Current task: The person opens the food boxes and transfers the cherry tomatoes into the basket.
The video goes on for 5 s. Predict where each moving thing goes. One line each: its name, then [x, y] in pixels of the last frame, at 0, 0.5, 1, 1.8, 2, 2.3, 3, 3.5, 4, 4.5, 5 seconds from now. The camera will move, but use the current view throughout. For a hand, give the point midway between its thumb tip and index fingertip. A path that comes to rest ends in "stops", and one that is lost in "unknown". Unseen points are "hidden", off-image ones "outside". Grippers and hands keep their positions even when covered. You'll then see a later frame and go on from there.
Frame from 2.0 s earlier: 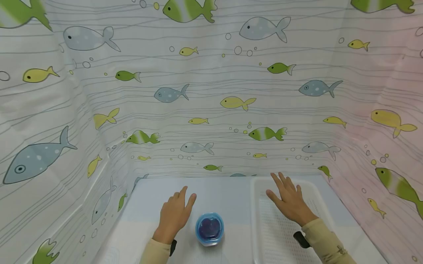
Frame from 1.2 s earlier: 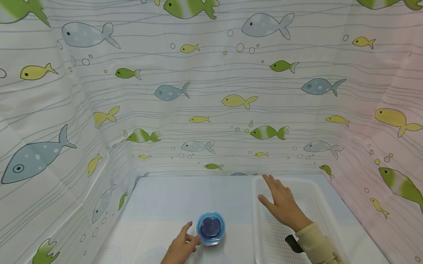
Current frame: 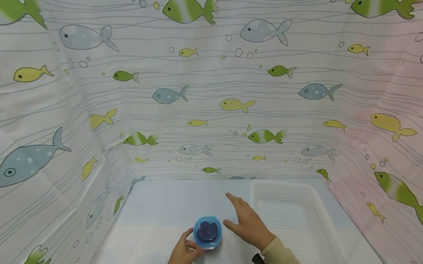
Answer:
blue plastic lid: [208, 232] [208, 232] [206, 231] [207, 231] [207, 231] [206, 231] [204, 226] [200, 223] [193, 211] [203, 189] [209, 198]
right hand: [221, 209] [206, 225] [203, 251] [207, 250] [206, 250] [206, 248] [203, 240] [207, 223] [204, 213] [211, 198] [213, 203]

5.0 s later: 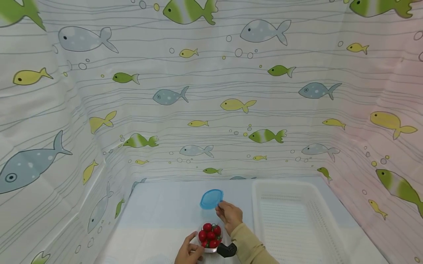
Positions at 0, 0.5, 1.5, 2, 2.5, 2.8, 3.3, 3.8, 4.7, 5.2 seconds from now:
blue plastic lid: [211, 199] [215, 207] stops
red cherry tomato: [217, 230] [217, 230] [217, 230] [217, 230] [217, 230] [216, 229] [216, 228] [216, 228] [216, 224] [216, 215]
right hand: [216, 204] [218, 211] [218, 209] [206, 207] [209, 227] [210, 229] [210, 230] [210, 230] [210, 229] [210, 219]

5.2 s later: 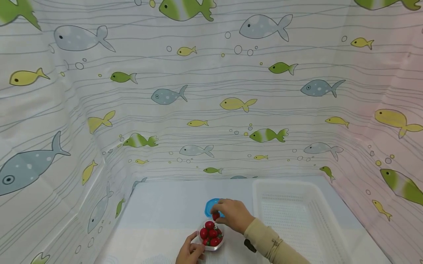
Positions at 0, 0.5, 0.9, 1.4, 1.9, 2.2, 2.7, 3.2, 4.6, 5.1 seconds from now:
red cherry tomato: [216, 216] [225, 207] [235, 201] [249, 193] [263, 195] [267, 200] [268, 208] [268, 208] hidden [263, 206]
right hand: [210, 220] [219, 208] [229, 203] [244, 195] [258, 197] [262, 202] [263, 210] [264, 209] [225, 189] [210, 203]

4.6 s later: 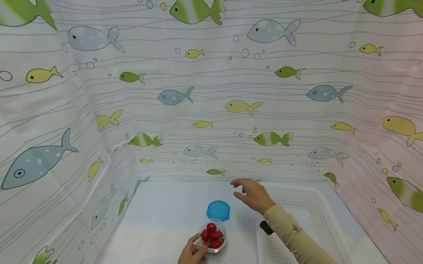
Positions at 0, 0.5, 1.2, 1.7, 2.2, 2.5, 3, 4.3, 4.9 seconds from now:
red cherry tomato: [211, 227] [211, 227] [211, 227] [212, 227] [212, 227] [212, 227] [212, 225] [223, 209] [241, 193]
right hand: [228, 191] [213, 204] [207, 224] [208, 229] [208, 229] [207, 230] [206, 227] [218, 213] [237, 196]

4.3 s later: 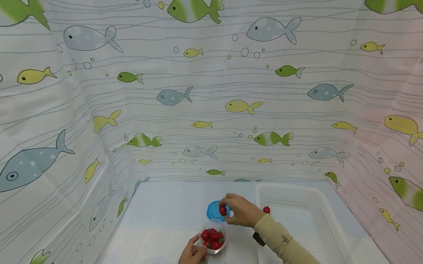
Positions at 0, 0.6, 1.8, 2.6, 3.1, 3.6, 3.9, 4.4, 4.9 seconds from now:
red cherry tomato: [223, 210] [241, 194] [273, 202] [278, 212] stops
right hand: [218, 214] [237, 197] [270, 205] [274, 216] [262, 199] [243, 198] [231, 203] [214, 216] [209, 229]

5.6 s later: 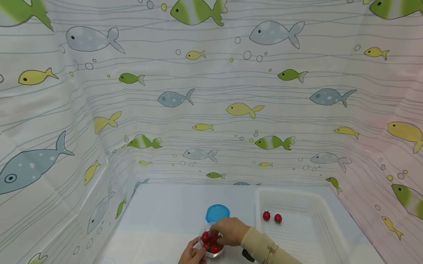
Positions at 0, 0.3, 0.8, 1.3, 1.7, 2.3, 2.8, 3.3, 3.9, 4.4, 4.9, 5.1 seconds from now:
red cherry tomato: [214, 239] [214, 238] [214, 237] [218, 224] [232, 213] [262, 202] [274, 203] [286, 208] [288, 216] [288, 218] [289, 222] [289, 222]
right hand: [209, 243] [210, 242] [210, 241] [213, 229] [228, 215] [258, 206] [271, 206] [284, 212] [285, 220] [285, 221] [283, 215] [275, 210]

